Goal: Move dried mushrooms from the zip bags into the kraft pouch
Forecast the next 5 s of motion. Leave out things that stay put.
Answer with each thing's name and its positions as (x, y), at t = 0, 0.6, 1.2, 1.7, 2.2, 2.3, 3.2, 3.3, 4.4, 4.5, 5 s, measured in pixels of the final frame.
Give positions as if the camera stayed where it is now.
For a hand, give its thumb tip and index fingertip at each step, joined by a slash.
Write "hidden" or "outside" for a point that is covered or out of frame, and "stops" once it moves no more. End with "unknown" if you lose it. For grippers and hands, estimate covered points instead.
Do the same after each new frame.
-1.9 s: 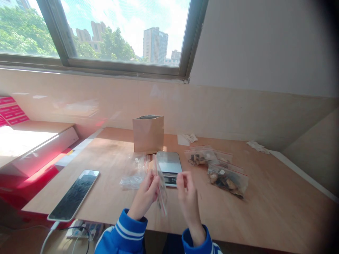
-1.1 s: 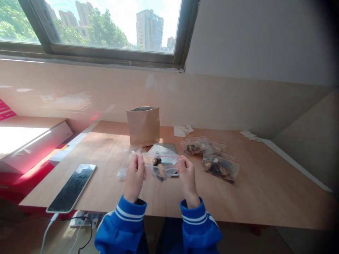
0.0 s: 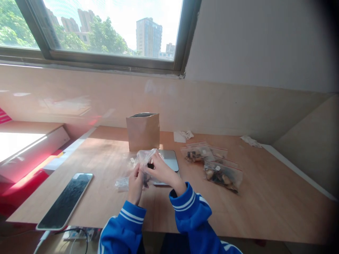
clear zip bag: (147, 167) (140, 165) (138, 166) (139, 166) (139, 166) (139, 166) (138, 163) stops
bunch of dried mushrooms: hidden (141, 162) (152, 130) (141, 112) (141, 120) (141, 121) hidden hidden hidden hidden hidden
left hand: (145, 167)/(146, 163) (134, 162)/(139, 164) (131, 168)/(137, 162) (132, 166)/(139, 164) (131, 166)/(138, 166) (132, 167)/(138, 165) (131, 170)/(135, 160) (134, 173)/(135, 159) unknown
right hand: (144, 167)/(143, 162) (142, 163)/(139, 161) (154, 128)/(156, 126) (145, 110)/(141, 109) (144, 118)/(141, 117) (144, 121)/(141, 119) (144, 161)/(139, 165) (142, 168)/(139, 168) (137, 173)/(135, 164) (137, 171)/(135, 163) (140, 165)/(139, 158)

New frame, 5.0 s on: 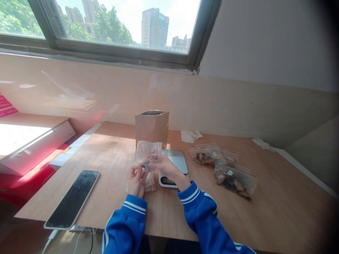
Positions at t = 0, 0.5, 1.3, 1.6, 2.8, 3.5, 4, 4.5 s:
clear zip bag: (147, 160) (141, 160) (141, 159) (141, 160) (166, 159) (157, 172) (148, 164) (143, 170)
bunch of dried mushrooms: (150, 162) (164, 128) (154, 115) (154, 115) hidden hidden hidden hidden
left hand: (141, 167)/(138, 170) (137, 166)/(138, 162) (136, 167)/(138, 161) (136, 167)/(137, 160) (147, 170)/(151, 166) (142, 165)/(142, 162) (142, 170)/(145, 171) (134, 168)/(136, 169)
right hand: (150, 165)/(148, 158) (166, 128)/(167, 123) (155, 117)/(151, 114) (154, 117)/(152, 111) (181, 140)/(178, 149) (171, 148)/(167, 153) (160, 178)/(160, 174) (189, 164)/(186, 161)

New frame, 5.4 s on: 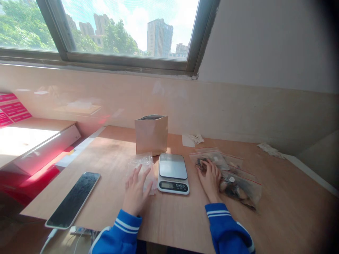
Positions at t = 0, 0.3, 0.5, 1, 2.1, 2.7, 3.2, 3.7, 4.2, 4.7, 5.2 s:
clear zip bag: (143, 173) (135, 176) (135, 176) (126, 177) (126, 177) (126, 177) (126, 177) (126, 177) hidden hidden hidden
clear zip bag: (207, 159) (206, 159) (207, 160) (210, 163) (151, 175) (161, 174) (146, 171) (138, 171) (138, 168) stops
bunch of dried mushrooms: hidden hidden hidden hidden hidden hidden hidden (140, 167) (147, 161) (151, 154) (153, 143)
left hand: (147, 182)/(148, 169) (137, 186)/(142, 175) (135, 186)/(142, 176) (156, 182)/(156, 168) (156, 177)/(157, 184) (133, 171)/(140, 175) (136, 165)/(145, 162) (135, 164)/(141, 165) (141, 165)/(142, 162) (134, 168)/(144, 166) (134, 170)/(141, 165)
right hand: (199, 169)/(202, 163) (200, 169)/(201, 169) (197, 171)/(200, 169) (221, 163)/(223, 162) (153, 182)/(155, 189) (184, 163)/(179, 177) (164, 165)/(160, 162) (137, 181)/(135, 167) (142, 168)/(141, 160) (146, 156)/(148, 151) (153, 143)/(153, 137)

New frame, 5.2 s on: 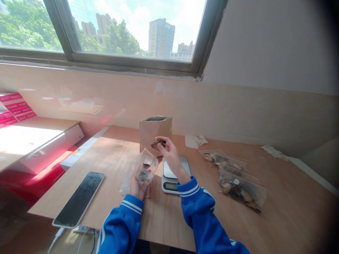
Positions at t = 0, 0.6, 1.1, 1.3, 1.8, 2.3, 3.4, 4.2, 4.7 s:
bunch of dried mushrooms: (158, 144) (154, 117) hidden hidden hidden hidden hidden hidden hidden
dark dried mushroom pieces: hidden hidden hidden hidden hidden (144, 163) (152, 154) (158, 124) hidden
right hand: (158, 143)/(158, 138) (154, 118)/(150, 114) (154, 124)/(149, 122) (160, 127)/(156, 122) (144, 173)/(145, 168) (143, 167)/(140, 166) (153, 153)/(152, 152) (161, 123)/(159, 124) (161, 131)/(155, 131)

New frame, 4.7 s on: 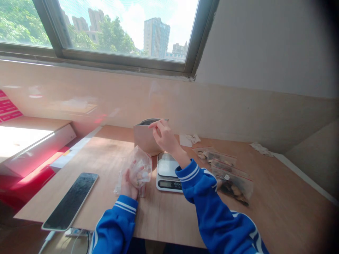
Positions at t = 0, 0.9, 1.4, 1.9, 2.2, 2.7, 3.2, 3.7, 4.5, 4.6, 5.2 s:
clear zip bag: (139, 167) (139, 168) (141, 164) (140, 161) (140, 161) (146, 168) (163, 184) (152, 177) (137, 164) (136, 167) (136, 174)
small dried mushroom piece: hidden hidden (151, 160) (153, 113) (153, 117) hidden hidden hidden hidden hidden hidden
left hand: (131, 169)/(136, 161) (141, 177)/(135, 160) (142, 175)/(136, 159) (138, 173)/(133, 160) (138, 173)/(134, 161) (145, 178)/(144, 166) (147, 173)/(153, 169) (141, 159)/(140, 160) (130, 166)/(125, 160) (128, 168)/(122, 161) (142, 180)/(143, 170)
right hand: (155, 130)/(150, 130) (143, 175)/(143, 173) (150, 166)/(150, 165) (154, 113)/(154, 113) (155, 119)/(152, 120) (158, 154)/(157, 153) (172, 161)/(170, 162) (167, 175)/(163, 169) (196, 171)/(194, 166) (216, 170)/(214, 165) (235, 176)/(234, 175)

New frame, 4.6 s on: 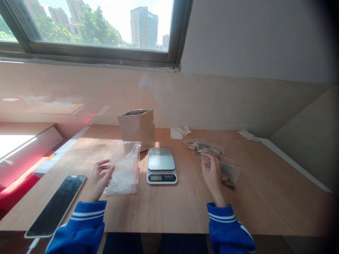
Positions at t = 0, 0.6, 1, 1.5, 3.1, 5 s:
clear zip bag: (124, 165) (125, 172) (122, 174) (112, 177) stops
clear zip bag: (225, 171) (219, 172) (192, 169) (145, 180) (140, 167) (130, 170)
left hand: (115, 168)/(110, 161) (132, 177)/(133, 168) (135, 174)/(134, 165) (145, 170)/(147, 180) (125, 164)/(141, 159) (123, 168)/(131, 166)
right hand: (203, 160)/(202, 155) (222, 164)/(221, 163) (195, 162)/(194, 161) (148, 172)/(143, 172) (159, 160)/(159, 159) (140, 159)/(140, 151)

